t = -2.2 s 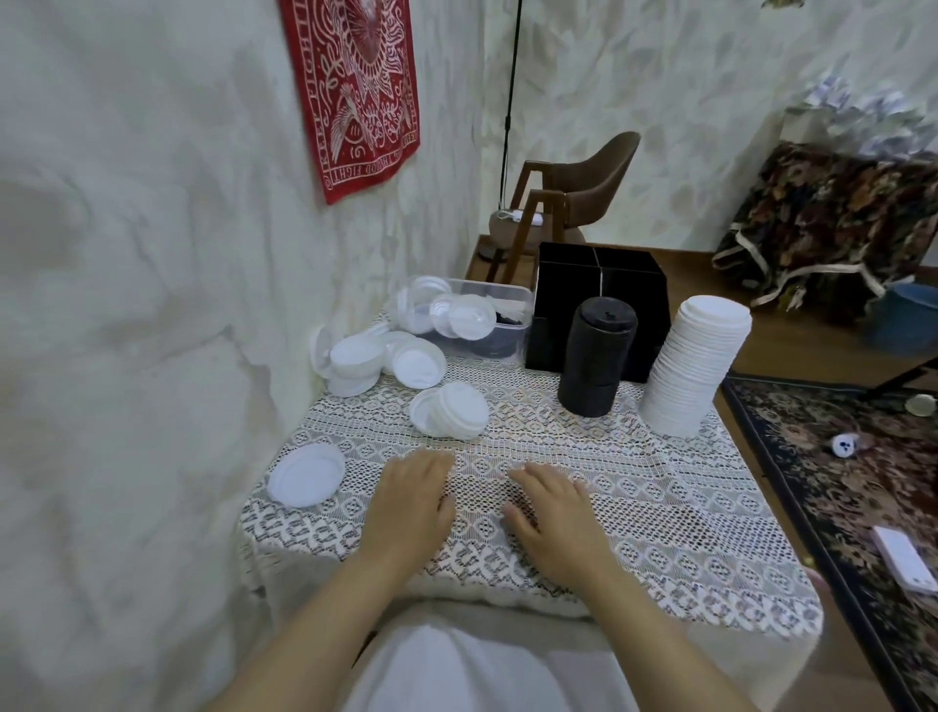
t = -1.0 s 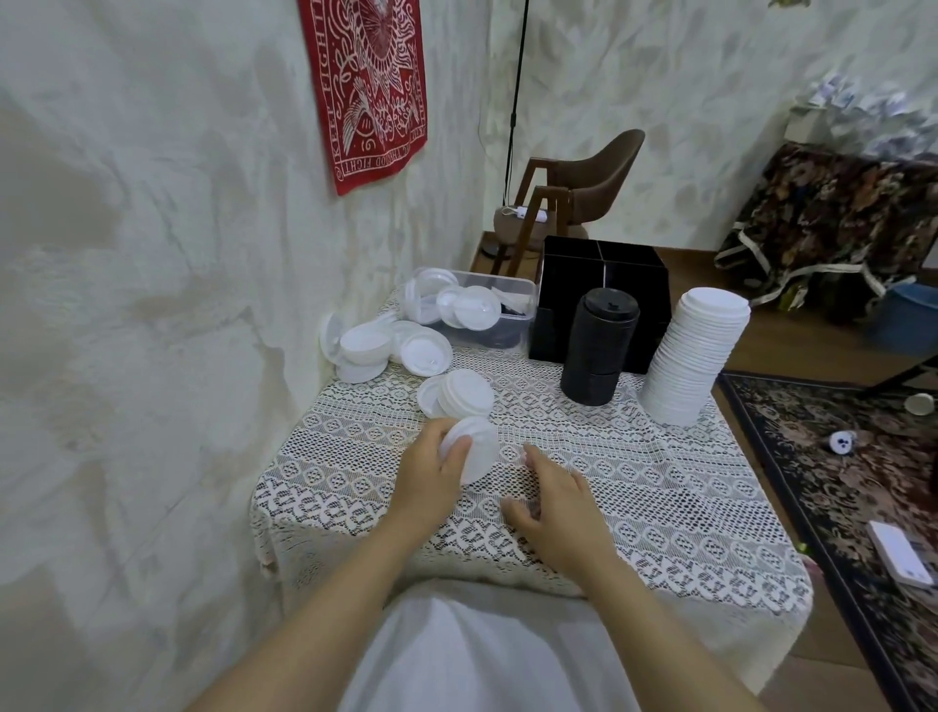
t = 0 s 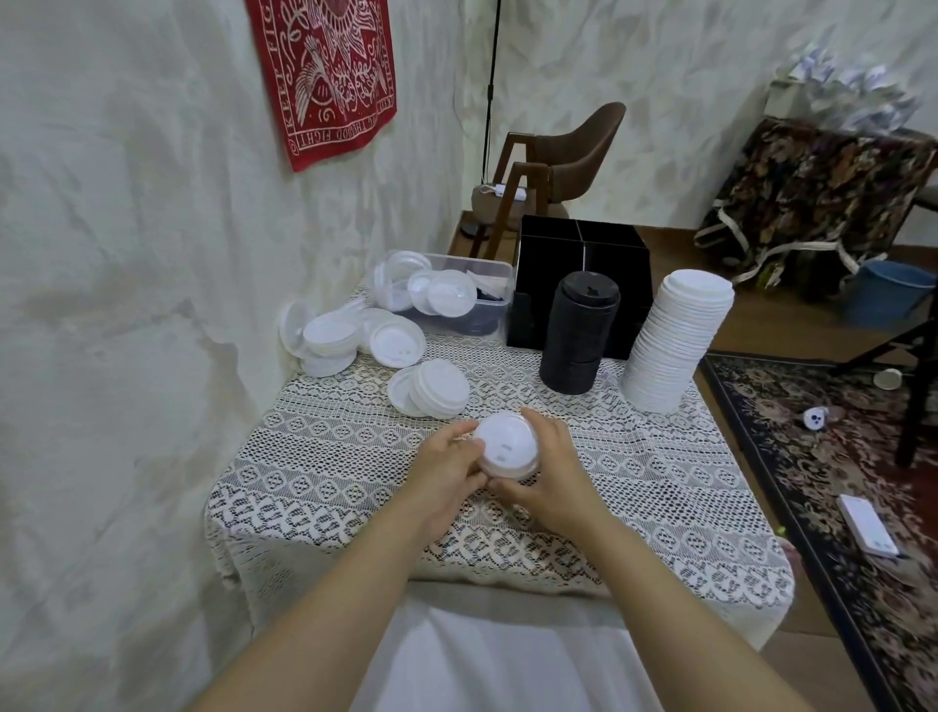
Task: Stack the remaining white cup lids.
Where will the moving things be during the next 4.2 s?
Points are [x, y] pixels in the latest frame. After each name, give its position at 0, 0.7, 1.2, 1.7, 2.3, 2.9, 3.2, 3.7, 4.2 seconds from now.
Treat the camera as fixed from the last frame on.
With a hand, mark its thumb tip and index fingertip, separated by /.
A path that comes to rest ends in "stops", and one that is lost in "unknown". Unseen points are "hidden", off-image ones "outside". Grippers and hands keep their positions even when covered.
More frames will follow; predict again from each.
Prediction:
white cup lid: [506, 443] [492, 461] [440, 460] [431, 462] [431, 461] [430, 461] [431, 462] hidden hidden
white cup lid: [443, 386] [443, 386] [443, 386] [444, 384] [508, 434] [507, 448] [510, 449] [439, 451] [431, 457]
left hand: [485, 445]/[481, 424] [499, 493]/[481, 425] [437, 493]/[429, 420] [431, 494]/[421, 422] [427, 490]/[419, 420] [430, 493]/[420, 419] [431, 493]/[419, 418] [442, 491]/[417, 412] [441, 485]/[421, 416]
right hand: [488, 480]/[520, 405] [487, 499]/[502, 419] [449, 423]/[467, 363] [432, 418]/[445, 354] [474, 443]/[528, 406] [505, 478]/[510, 403] [497, 478]/[506, 414] [425, 482]/[434, 419] [419, 496]/[428, 431]

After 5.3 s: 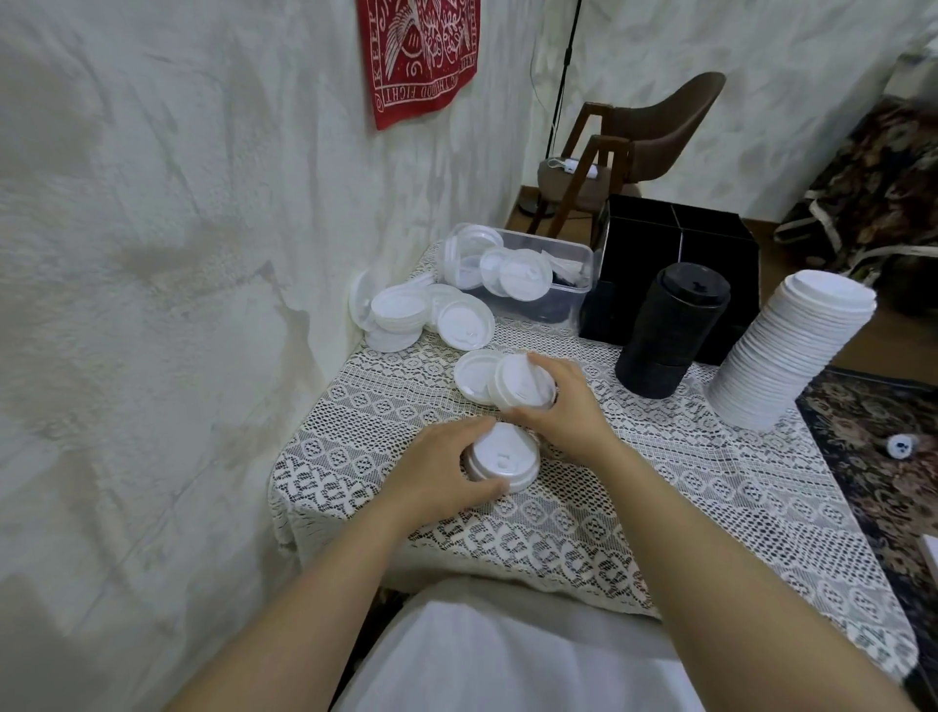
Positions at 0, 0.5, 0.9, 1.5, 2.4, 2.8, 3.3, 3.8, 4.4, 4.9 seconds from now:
white cup lid: [526, 382] [548, 399] [506, 444] [502, 449] [503, 451] [503, 450] [504, 450] [504, 450] [503, 451] hidden
white cup lid: hidden [521, 389] [521, 389] [521, 389] [517, 386] [563, 413] [568, 422] [569, 421] [569, 418] [503, 440]
right hand: [504, 413]/[528, 353] [531, 430]/[547, 373] [501, 480]/[505, 412] [496, 486]/[499, 421] [492, 406]/[521, 350] [557, 444]/[551, 381] [552, 441]/[575, 377] [544, 436]/[590, 381] [551, 440]/[579, 384] [496, 474]/[505, 401]

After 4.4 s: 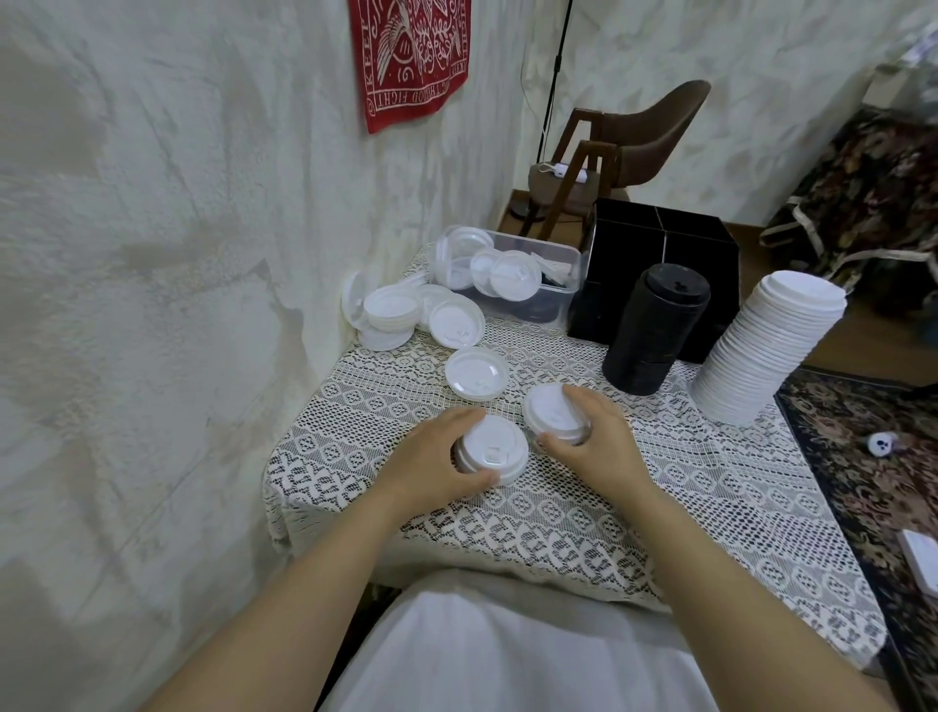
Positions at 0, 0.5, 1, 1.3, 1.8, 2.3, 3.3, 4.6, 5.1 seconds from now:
white cup lid: [555, 413] [492, 433] [491, 439] [492, 441] [493, 442] [492, 444] [493, 443] hidden hidden
white cup lid: [476, 374] [476, 374] [476, 374] [476, 374] [471, 360] [443, 385] [440, 395] [502, 437] [498, 439]
left hand: [501, 475]/[483, 403] [512, 482]/[475, 392] [496, 473]/[479, 406] [460, 392]/[463, 370] [468, 378]/[465, 378] [435, 411]/[400, 387] [461, 420]/[423, 352] [498, 473]/[500, 401] [495, 472]/[488, 397]
right hand: [538, 435]/[567, 381] [485, 467]/[495, 397] [484, 475]/[492, 408] [488, 473]/[493, 408] [487, 473]/[494, 408] [488, 474]/[495, 408] [490, 474]/[494, 408] [483, 476]/[515, 393] [485, 465]/[501, 399]

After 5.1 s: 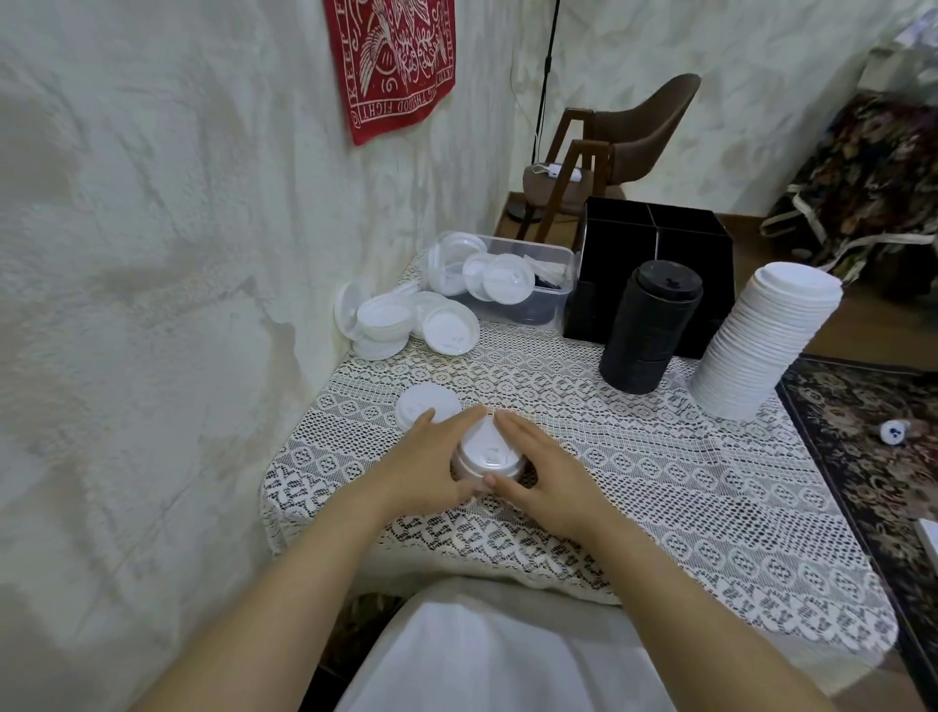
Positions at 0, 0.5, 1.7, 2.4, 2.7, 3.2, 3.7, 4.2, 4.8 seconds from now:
white cup lid: [428, 407] [433, 412] [482, 422] [494, 447] [492, 449] [484, 435] [445, 381] stops
left hand: [492, 479]/[483, 402] [429, 430]/[430, 379] [494, 446]/[463, 387] [515, 472]/[489, 411] [513, 476]/[487, 411] [468, 470]/[478, 407] [429, 417]/[437, 361] [451, 396]/[431, 357] [452, 395]/[429, 356]
right hand: [482, 472]/[496, 404] [482, 475]/[496, 404] [478, 480]/[514, 392] [490, 492]/[495, 401] [487, 491]/[492, 404] [475, 478]/[489, 394] [437, 419]/[453, 351] [446, 411]/[446, 352] [419, 348]/[446, 295]

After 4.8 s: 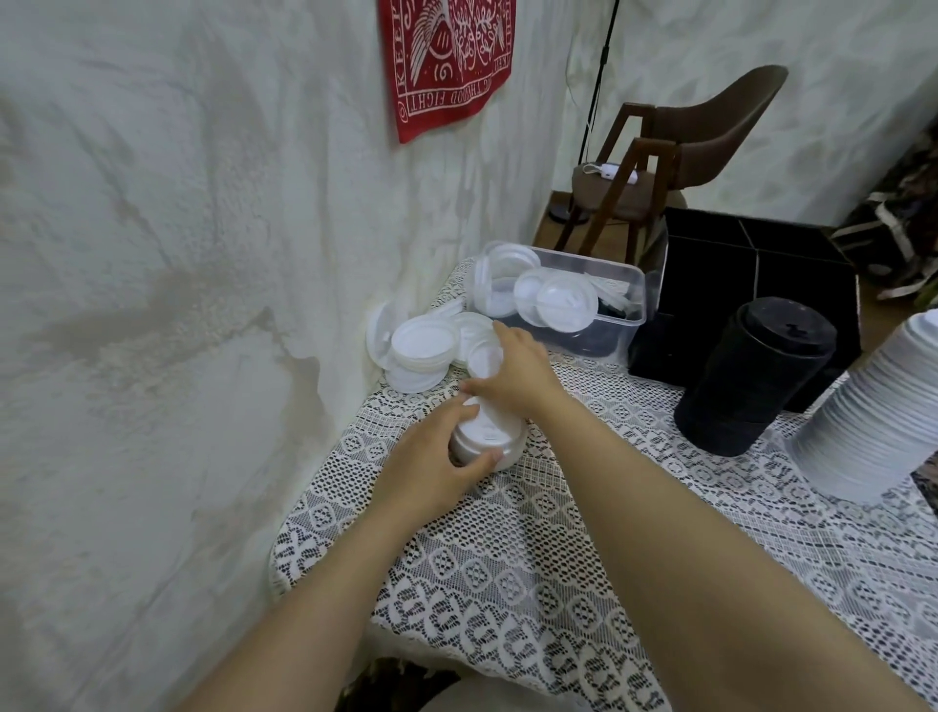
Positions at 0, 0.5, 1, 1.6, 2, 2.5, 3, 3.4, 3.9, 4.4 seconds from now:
white cup lid: [488, 358] [557, 371] [570, 402] [564, 404] [544, 393] [489, 417] [489, 421] [490, 421] [490, 423] [480, 426]
white cup lid: hidden hidden hidden hidden hidden [573, 416] [573, 416] [573, 416] [568, 424] [525, 406]
right hand: [461, 382]/[494, 319] [558, 356]/[563, 352] [543, 411]/[580, 361] [546, 429]/[584, 359] [530, 424]/[552, 350] [483, 452]/[482, 385] [480, 460]/[484, 390] [524, 424]/[524, 359] [554, 447]/[569, 379] [513, 425]/[522, 371]

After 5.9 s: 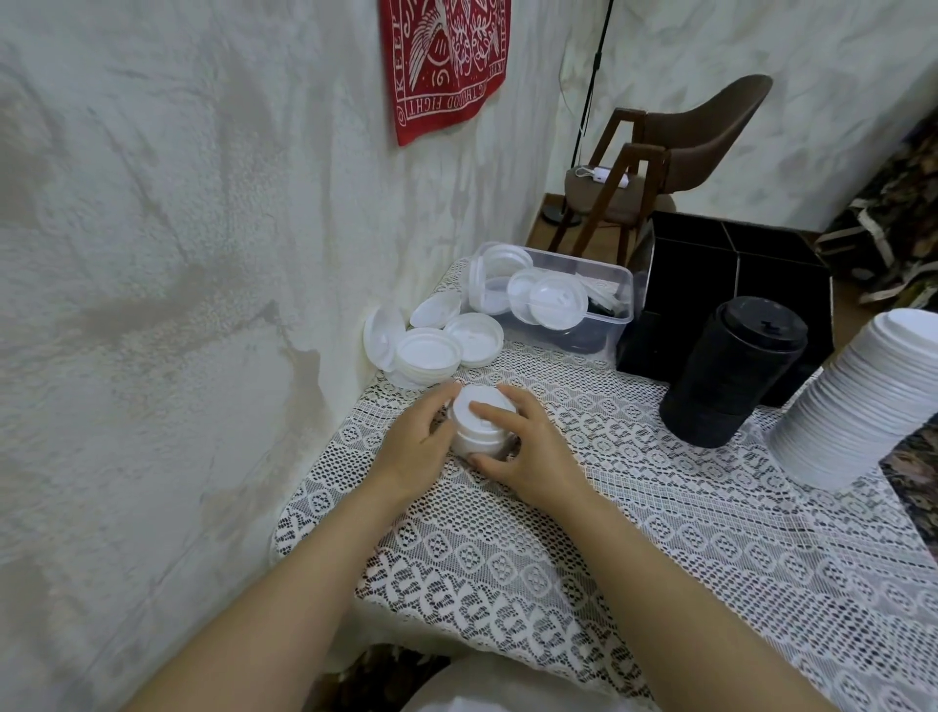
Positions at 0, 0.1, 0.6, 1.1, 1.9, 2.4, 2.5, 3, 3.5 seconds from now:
white cup lid: [427, 355] [427, 355] [421, 345] [420, 415] [423, 417] [425, 410] [420, 403] [499, 400] [508, 409]
left hand: [452, 417]/[459, 379] [431, 399]/[432, 357] [426, 367]/[426, 344] [401, 401]/[402, 384] [441, 444]/[411, 370] [439, 448]/[417, 369] [436, 437]/[415, 364] [508, 433]/[488, 363] [524, 442]/[507, 377]
right hand: [470, 459]/[472, 406] [471, 457]/[472, 406] [471, 461]/[473, 406] [487, 454]/[494, 401] [485, 454]/[494, 402] [487, 441]/[493, 399] [486, 442]/[502, 390] [485, 445]/[525, 376] [486, 457]/[522, 377]

